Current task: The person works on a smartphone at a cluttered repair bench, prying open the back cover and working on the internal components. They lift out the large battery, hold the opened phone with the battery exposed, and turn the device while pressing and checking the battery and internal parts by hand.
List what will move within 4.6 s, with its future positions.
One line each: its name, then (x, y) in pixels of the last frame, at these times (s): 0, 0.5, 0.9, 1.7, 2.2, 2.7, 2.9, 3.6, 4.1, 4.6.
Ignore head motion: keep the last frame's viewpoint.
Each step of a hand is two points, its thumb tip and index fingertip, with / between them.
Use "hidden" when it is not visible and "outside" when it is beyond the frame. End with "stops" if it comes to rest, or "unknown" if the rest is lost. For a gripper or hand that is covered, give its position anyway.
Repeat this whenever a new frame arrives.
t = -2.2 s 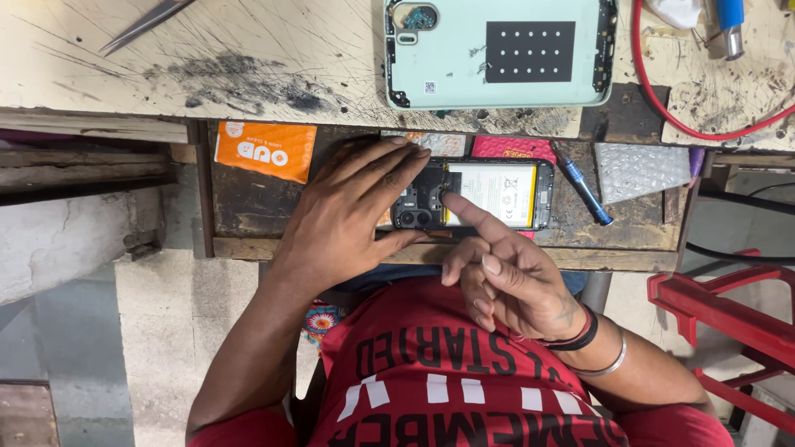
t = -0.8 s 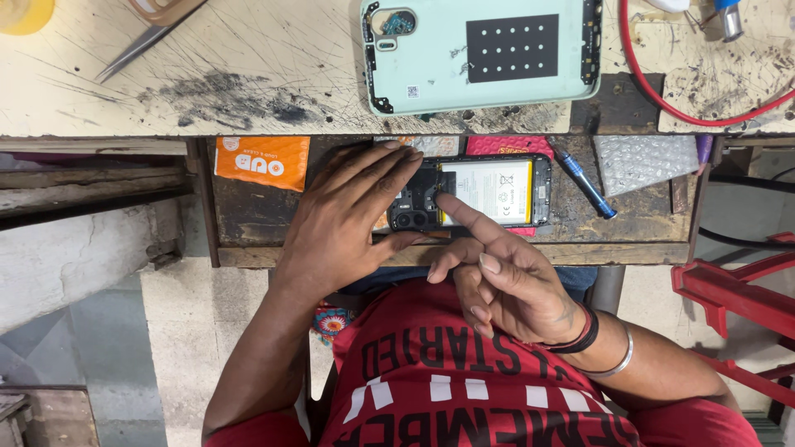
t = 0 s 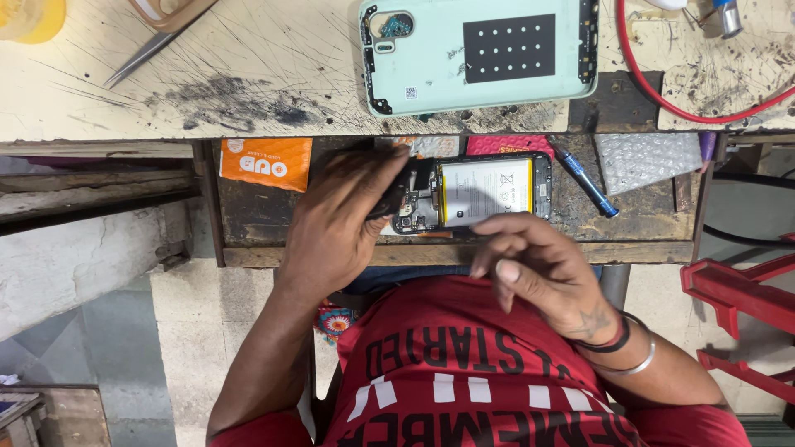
opened smartphone with battery: (470, 194) (468, 194) (474, 199) (457, 223) (466, 231) (470, 236) (470, 235) (472, 235) (472, 237) (465, 236)
black plastic motherboard cover: (391, 192) (367, 175) (372, 171) (362, 163) stops
left hand: (399, 210)/(399, 149) (365, 205)/(355, 140) (391, 208)/(360, 142) (461, 261)/(458, 230) (469, 246)/(465, 238) (476, 250)/(464, 244) (475, 250)/(460, 246) (473, 249)/(462, 243) (474, 248)/(458, 246) (466, 250)/(464, 241)
right hand: (507, 261)/(482, 225) (499, 234)/(508, 152) (502, 238)/(502, 149) (500, 243)/(493, 218) (490, 220)/(495, 206) (495, 218)/(501, 205) (496, 218)/(501, 206) (483, 223)/(490, 208) (487, 222)/(497, 210) (495, 236)/(484, 227)

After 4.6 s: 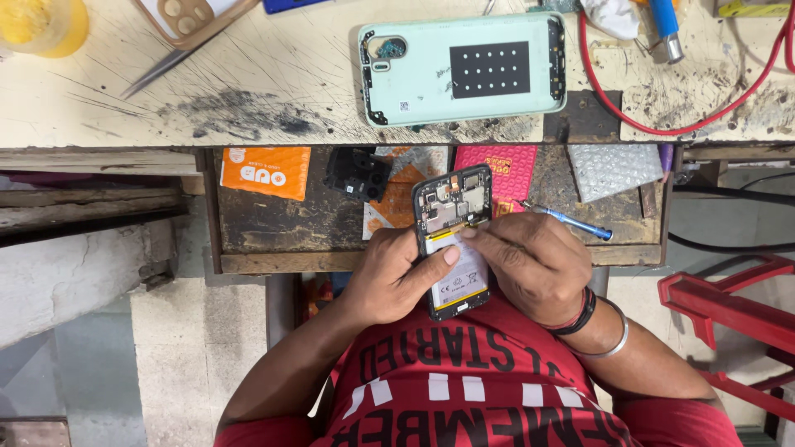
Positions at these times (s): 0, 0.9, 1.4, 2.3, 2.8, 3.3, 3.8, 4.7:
right hand: (481, 241)/(471, 230) (487, 258)/(466, 246) (480, 256)/(465, 249) (480, 253)/(468, 245) (474, 259)/(461, 248) (478, 262)/(462, 236) (470, 258)/(450, 226) (460, 252)/(443, 224)

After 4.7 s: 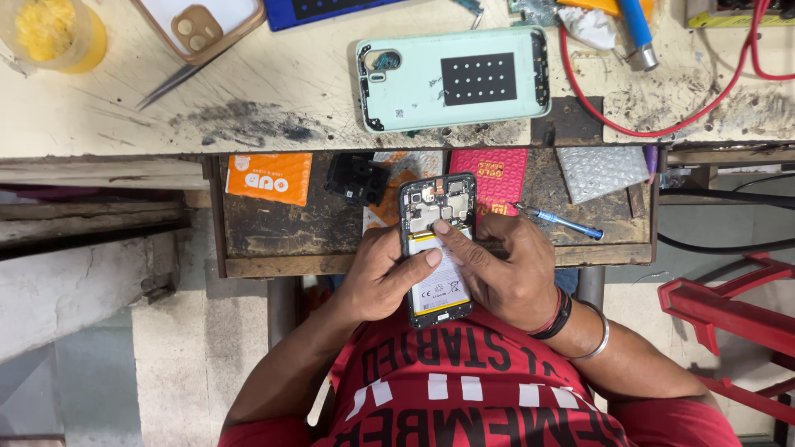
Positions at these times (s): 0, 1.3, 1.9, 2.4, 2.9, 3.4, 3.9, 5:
opened smartphone with battery: (439, 250) (434, 248) (431, 250) (431, 243) (447, 235) (459, 259) (431, 208) (427, 191)
left hand: (436, 255)/(441, 239) (432, 248)/(441, 232) (429, 250)/(436, 236) (431, 247)/(439, 234) (427, 263)/(440, 215) (440, 243)/(436, 162) (449, 212)/(435, 192) (461, 197)/(445, 182)
right hand: (457, 254)/(439, 225) (450, 252)/(451, 218) (448, 255)/(446, 218) (453, 254)/(447, 215) (474, 257)/(466, 224) (483, 269)/(437, 264) (481, 228)/(468, 214) (471, 204)/(463, 198)

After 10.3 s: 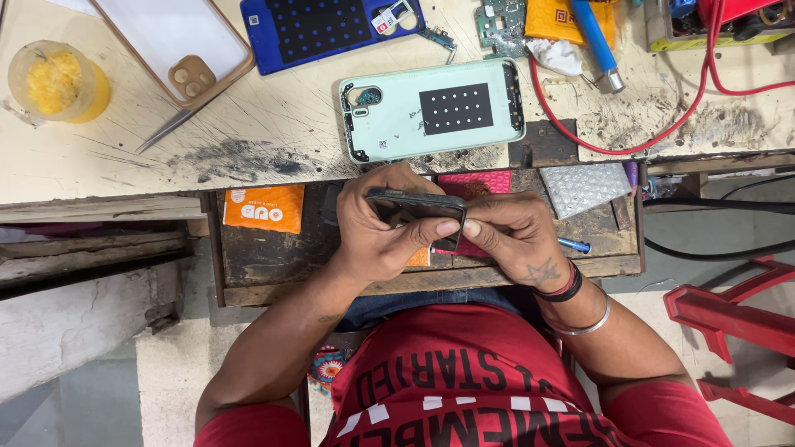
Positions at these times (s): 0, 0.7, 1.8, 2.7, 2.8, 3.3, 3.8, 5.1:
opened smartphone with battery: (420, 215) (410, 211) (408, 207) (433, 191) (433, 195) (433, 198) (433, 201) (435, 207)
left hand: (451, 223)/(437, 206) (437, 212)/(423, 201) (344, 190)/(415, 190) (391, 195)/(423, 162) (393, 187)/(420, 161) (387, 183)/(403, 198) (387, 183)/(401, 201) (389, 179)/(386, 208)
right hand: (464, 226)/(459, 224) (462, 240)/(447, 216) (445, 244)/(435, 214) (456, 221)/(451, 209) (457, 219)/(452, 207) (457, 224)/(449, 208) (458, 228)/(450, 213) (465, 237)/(452, 218)

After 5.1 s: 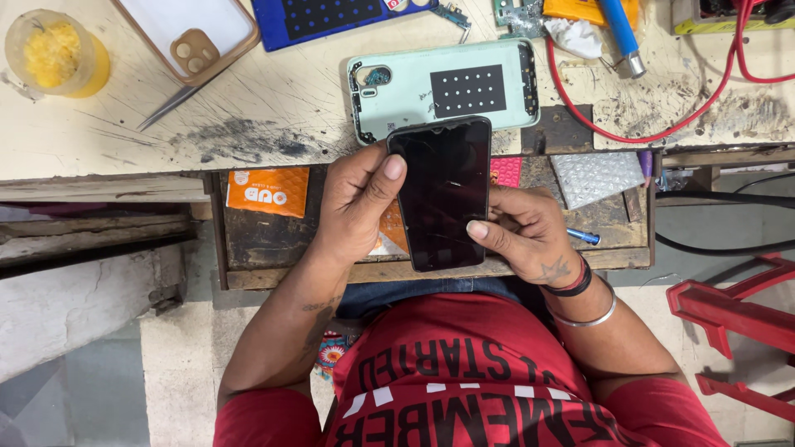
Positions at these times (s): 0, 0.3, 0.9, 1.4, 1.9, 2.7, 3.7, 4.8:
opened smartphone with battery: (442, 194) (443, 194) (447, 193) (448, 193) (446, 193) (441, 180) (463, 193) (438, 179)
left hand: (396, 163)/(393, 193) (398, 162)/(400, 186) (402, 162)/(418, 166) (401, 164)/(419, 159) (410, 174)/(421, 165) (409, 174)/(416, 150) (417, 174)/(436, 127) (440, 183)/(464, 153)
right hand: (472, 225)/(459, 205) (474, 225)/(460, 207) (481, 222)/(466, 201) (482, 223)/(469, 200) (480, 222)/(470, 202) (468, 222)/(471, 196) (487, 223)/(506, 202) (464, 223)/(469, 192)

